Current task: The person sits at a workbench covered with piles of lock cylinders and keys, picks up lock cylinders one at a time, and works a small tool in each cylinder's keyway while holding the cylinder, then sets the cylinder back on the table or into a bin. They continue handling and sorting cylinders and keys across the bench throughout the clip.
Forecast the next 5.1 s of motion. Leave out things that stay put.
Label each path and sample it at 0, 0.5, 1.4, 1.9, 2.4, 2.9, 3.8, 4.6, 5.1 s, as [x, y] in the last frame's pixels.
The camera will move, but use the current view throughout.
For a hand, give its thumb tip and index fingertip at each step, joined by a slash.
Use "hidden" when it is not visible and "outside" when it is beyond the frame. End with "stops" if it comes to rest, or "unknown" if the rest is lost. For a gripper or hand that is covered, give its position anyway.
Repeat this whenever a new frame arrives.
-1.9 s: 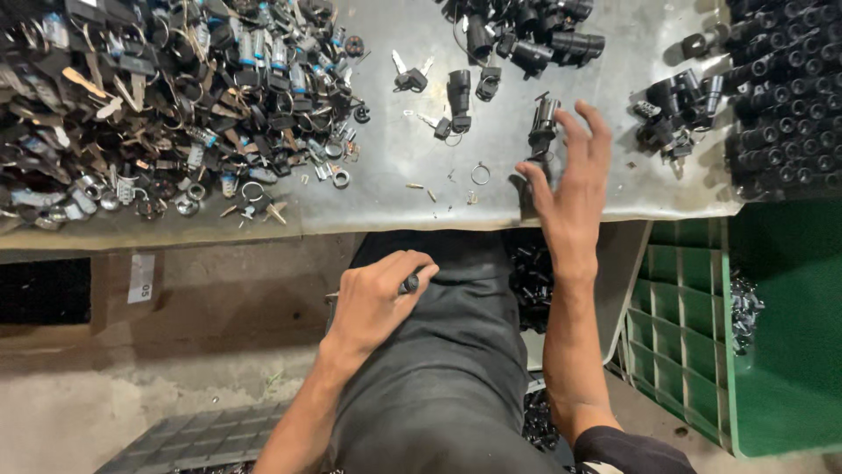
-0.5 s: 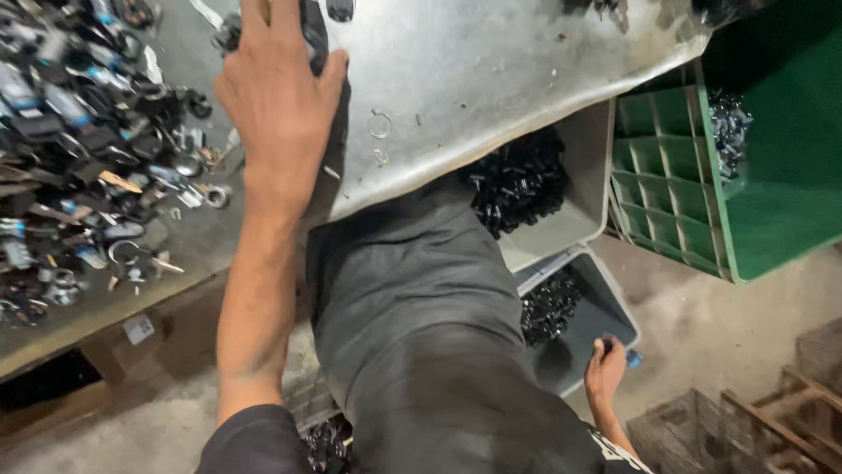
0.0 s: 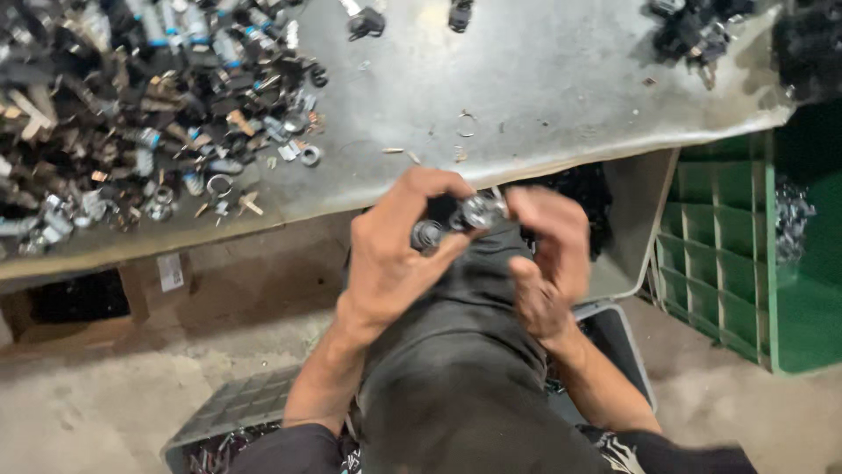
small grey screwdriver: [425, 236] hidden hidden hidden hidden [355, 215] [379, 212] [378, 242] [436, 247]
black and silver lock cylinder: [482, 211] [525, 224] hidden hidden hidden hidden hidden hidden hidden
bunch of black locks with keys: outside outside outside outside outside [447, 29] stops
black and silver lock cylinder: hidden hidden hidden hidden hidden [537, 49] [543, 227] [570, 182] [603, 368]
left hand: [470, 225]/[461, 181] [449, 19]/outside outside unknown
right hand: [518, 268]/[530, 216] [502, 232]/[510, 213] [563, 210]/[568, 217] unknown

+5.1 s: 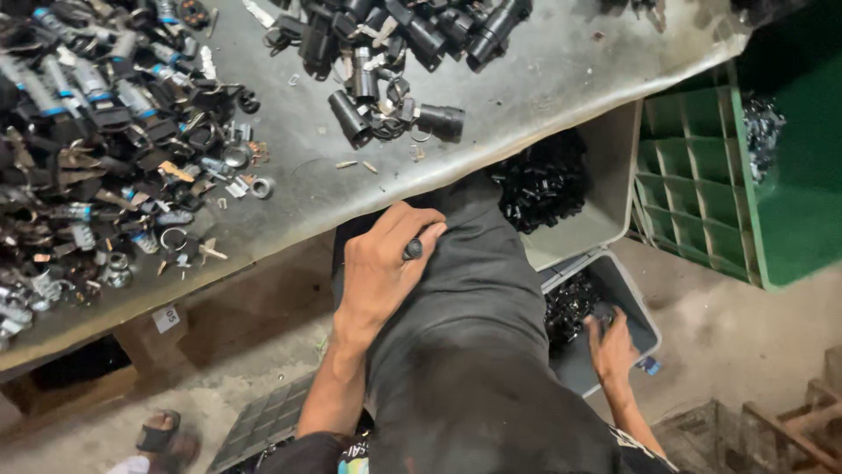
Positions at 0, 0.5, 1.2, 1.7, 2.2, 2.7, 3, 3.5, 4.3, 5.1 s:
small grey screwdriver: [413, 250] [398, 275] [322, 304] [320, 340] [310, 363] [318, 370] [321, 357] [296, 302] [311, 370] [371, 356]
black cylindrical lock housing: [441, 122] [416, 153] [357, 311] [394, 313] [414, 313] [409, 324] [422, 312] [383, 319] [420, 313] hidden
left hand: [442, 228]/[437, 218] [422, 247]/[416, 238] [287, 260]/[317, 255] [248, 355]/[312, 338] [312, 368]/[356, 347] [328, 360]/[362, 360] [345, 321]/[367, 346] [322, 269]/[329, 307] [324, 366]/[358, 344] [397, 319]/[410, 315]
right hand: [591, 307]/[610, 296] [441, 141]/[450, 102] [423, 292]/[407, 243] [419, 316]/[401, 277] [435, 313]/[414, 283] [438, 318]/[417, 294] [452, 307]/[432, 284] [419, 295]/[395, 271] [462, 310]/[429, 295] [472, 305]/[454, 281]

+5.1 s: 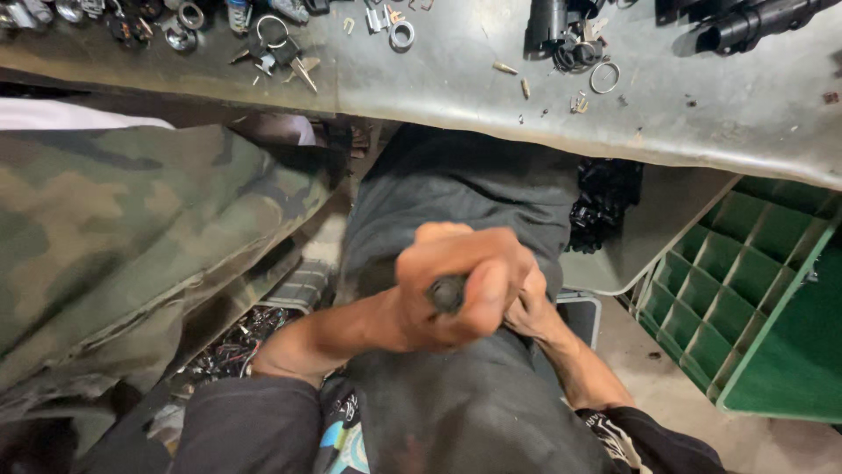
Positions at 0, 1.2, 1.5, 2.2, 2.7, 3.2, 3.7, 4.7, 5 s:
small grey screwdriver: [447, 292] [352, 293] [370, 256] [441, 229] [479, 230] [485, 235] [482, 239] [499, 240] [494, 233]
black cylindrical lock housing: hidden [488, 266] [511, 203] [554, 177] [592, 232] [585, 242] [581, 241] [600, 324] [572, 365]
silver lock core with key: hidden hidden hidden [506, 206] [547, 225] [553, 231] [551, 225] [552, 250] [544, 241]
left hand: [510, 272]/[509, 273] [382, 299]/[376, 306] [419, 218]/[418, 222] [484, 214]/[478, 195] [530, 231]/[524, 217] [536, 234]/[532, 218] [535, 231]/[530, 216] [541, 251]/[541, 241] [537, 245]/[531, 233]
right hand: [492, 286]/[484, 254] [495, 281]/[473, 248] [537, 228]/[491, 185] [593, 193]/[549, 146] [550, 246]/[574, 208] [543, 237]/[555, 218] [545, 235]/[553, 217] [590, 319]/[603, 313] [565, 350]/[579, 349]

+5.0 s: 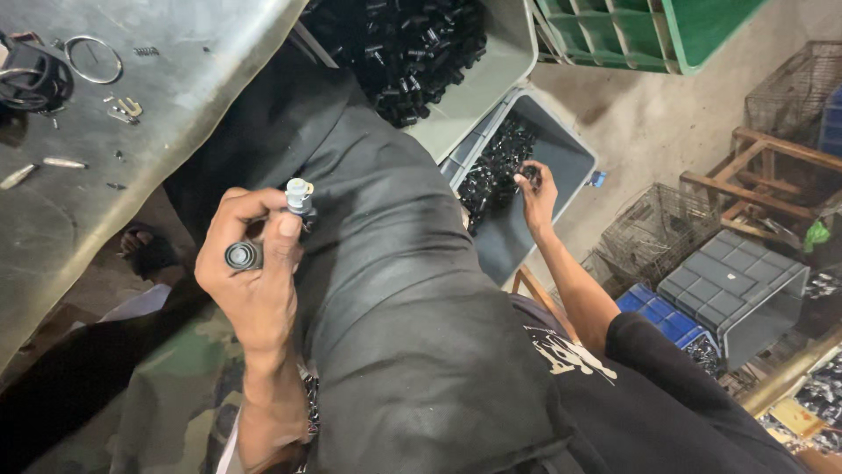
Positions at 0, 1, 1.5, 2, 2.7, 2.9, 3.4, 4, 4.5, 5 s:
small grey screwdriver: [242, 255] [209, 271] outside outside [207, 261] [134, 301] [136, 313] [231, 255] [228, 259] [195, 280]
black cylindrical lock housing: [530, 174] [411, 71] hidden hidden hidden hidden hidden hidden hidden hidden
silver lock core with key: [300, 199] [239, 199] outside hidden hidden hidden hidden hidden hidden hidden
short black lock housing: outside outside outside outside outside outside [273, 137] hidden hidden hidden
black-headed keys on a ring: [33, 79] [33, 79] [33, 79] [33, 79] [33, 79] [33, 79] [33, 79] [33, 79] outside [261, 146]
left hand: [294, 213]/[283, 206] [224, 227]/[205, 215] outside unknown
right hand: [514, 169]/[523, 156] [383, 61]/[383, 50] [359, 82]/[353, 60] [357, 186]/[302, 134] [4, 67]/outside [21, 49]/outside [285, 160]/[262, 122] [172, 99]/[115, 42] outside [282, 162]/[251, 115]

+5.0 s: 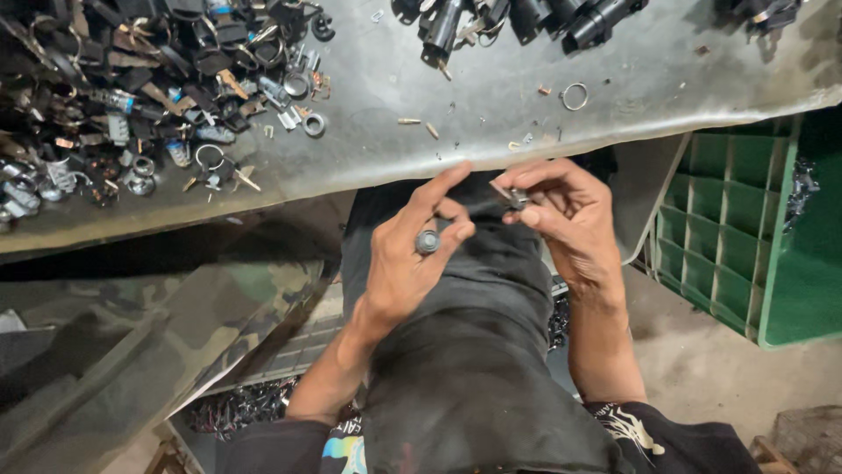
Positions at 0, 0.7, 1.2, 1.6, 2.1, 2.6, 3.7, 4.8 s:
small grey screwdriver: [426, 242] [406, 234] [405, 222] [405, 232] [401, 231] [408, 230] [431, 237] [430, 243]
black-headed keys on a ring: [516, 199] [484, 213] [412, 132] [459, 215] [468, 206] [489, 201] outside outside
long black lock housing: [605, 20] [605, 20] [605, 20] [605, 20] [605, 20] [605, 20] [605, 20] [638, 128]
left hand: [466, 226]/[458, 171] [446, 210]/[439, 204] [377, 154]/[388, 162] [444, 215]/[434, 213] [437, 203]/[430, 204] [442, 207]/[436, 202] [462, 218]/[454, 209] [461, 223]/[453, 216]
right hand: [524, 214]/[524, 181] [510, 212]/[513, 200] [672, 115]/[546, 50] [458, 224]/[448, 206] [486, 210]/[478, 187] [514, 204]/[514, 184] [635, 27]/outside [591, 110]/[656, 88]

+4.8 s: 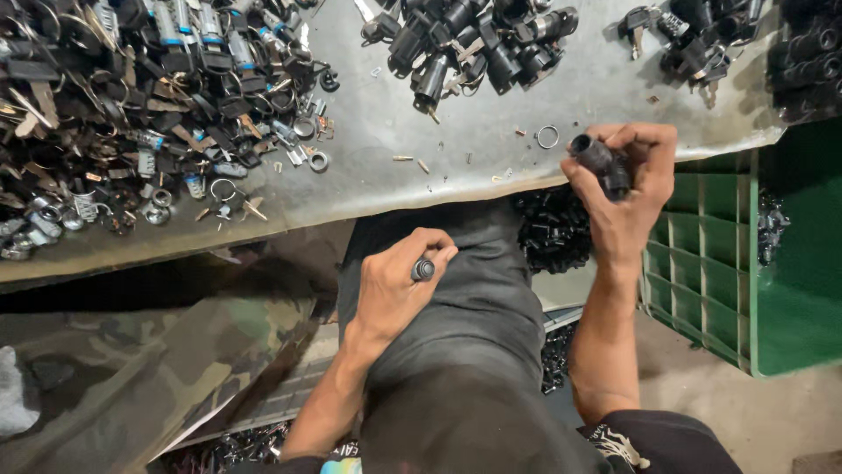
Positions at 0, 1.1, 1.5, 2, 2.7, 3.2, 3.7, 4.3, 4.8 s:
small grey screwdriver: [422, 270] [431, 265] [371, 243] [62, 20] [134, 11] [229, 67] [347, 182] [452, 284] [449, 295]
long black lock housing: [600, 163] [552, 193] [502, 228] [421, 277] [436, 216] [431, 282] [510, 261] [595, 226] hidden
left hand: [451, 251]/[443, 244] [465, 248]/[467, 210] [407, 232]/[387, 201] outside [194, 23]/outside [256, 65]/[217, 23] [293, 61]/[246, 12] [489, 271]/[481, 256] [479, 287]/[468, 280]
right hand: [561, 150]/[612, 131] [534, 193]/[533, 174] [481, 234]/[473, 223] [424, 302]/[400, 255] [426, 246]/[424, 178] [421, 302]/[419, 246] [495, 271]/[497, 243] [585, 223]/[599, 209] [532, 83]/[558, 37]

